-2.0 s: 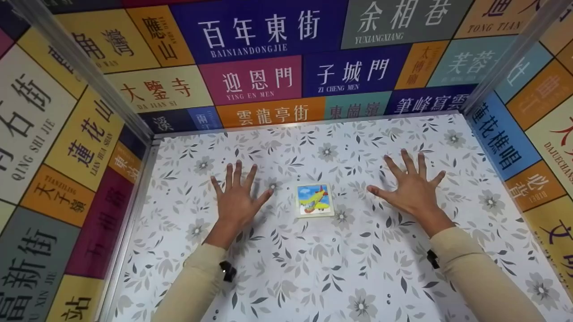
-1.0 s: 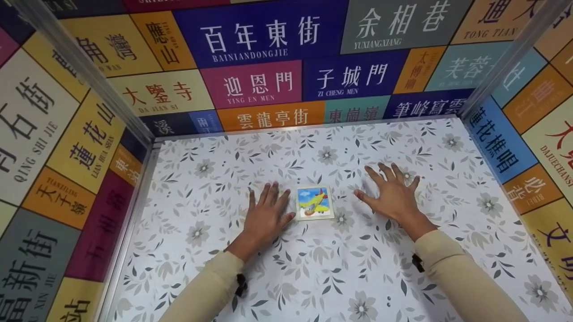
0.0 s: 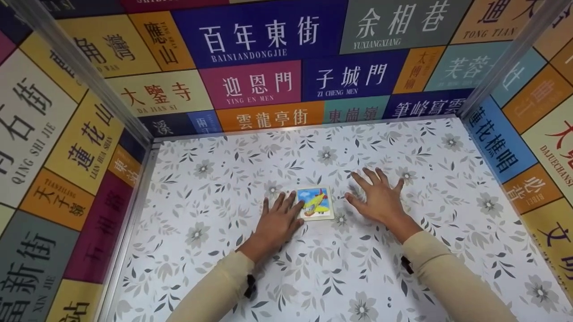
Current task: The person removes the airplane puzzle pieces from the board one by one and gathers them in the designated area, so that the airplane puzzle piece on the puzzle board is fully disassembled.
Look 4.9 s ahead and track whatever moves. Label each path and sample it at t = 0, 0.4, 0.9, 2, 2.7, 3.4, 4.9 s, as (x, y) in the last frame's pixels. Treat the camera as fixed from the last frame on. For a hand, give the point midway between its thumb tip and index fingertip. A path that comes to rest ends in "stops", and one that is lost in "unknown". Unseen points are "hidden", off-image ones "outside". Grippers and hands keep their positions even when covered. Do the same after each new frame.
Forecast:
right hand: (355, 179) (346, 181) (330, 186) (309, 192) (310, 190) (310, 190) (316, 182)

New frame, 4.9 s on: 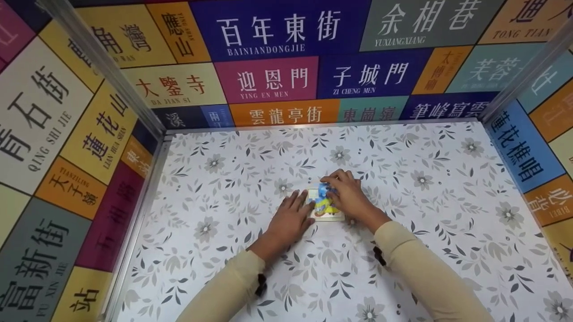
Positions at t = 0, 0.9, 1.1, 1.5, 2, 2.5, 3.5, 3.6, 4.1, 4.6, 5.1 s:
blue sky corner puzzle piece with cloud: (322, 191) (357, 193) stops
right hand: (329, 183) (362, 188) (363, 188) (363, 189) (363, 189) (355, 187) (328, 190) stops

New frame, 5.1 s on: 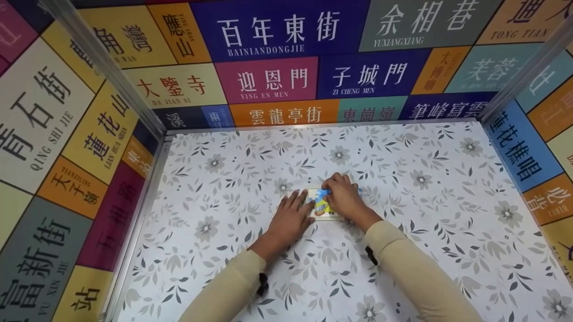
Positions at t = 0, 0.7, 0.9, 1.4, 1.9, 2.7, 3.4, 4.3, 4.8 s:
blue sky edge puzzle piece: (323, 192) (323, 192) (323, 193) (330, 191) (344, 191) (370, 192) (371, 191) (371, 191) hidden
right hand: (328, 189) (327, 188) (327, 188) (333, 188) (347, 188) (374, 188) (377, 188) (374, 186) (357, 184)

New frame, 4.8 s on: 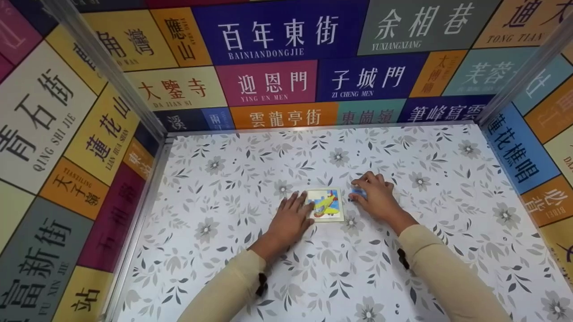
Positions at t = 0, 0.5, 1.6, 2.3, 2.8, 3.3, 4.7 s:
airplane tail corner puzzle piece: (333, 194) (333, 194) (334, 194) (334, 193) (334, 193) (335, 194) (379, 192)
right hand: (356, 186) (339, 190) (335, 192) (336, 190) (334, 190) (334, 191) (379, 187)

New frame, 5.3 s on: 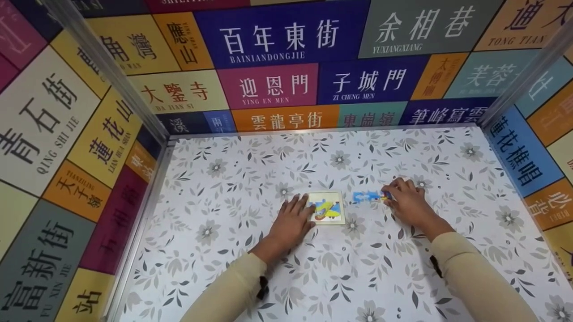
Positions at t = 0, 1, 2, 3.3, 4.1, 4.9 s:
right hand: (388, 192) (388, 192) (364, 192) (317, 202) stops

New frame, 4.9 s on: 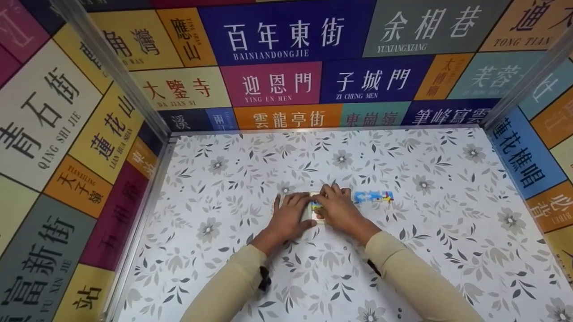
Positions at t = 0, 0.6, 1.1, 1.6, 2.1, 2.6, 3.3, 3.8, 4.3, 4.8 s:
blue and yellow wing puzzle piece: (317, 205) (325, 203) (336, 204) (348, 208) (358, 210) (361, 209) (361, 209) (361, 210) (360, 209) hidden
right hand: (318, 199) (326, 200) (338, 202) (351, 205) (360, 206) (364, 208) (364, 207) (364, 206) (358, 205) (340, 204)

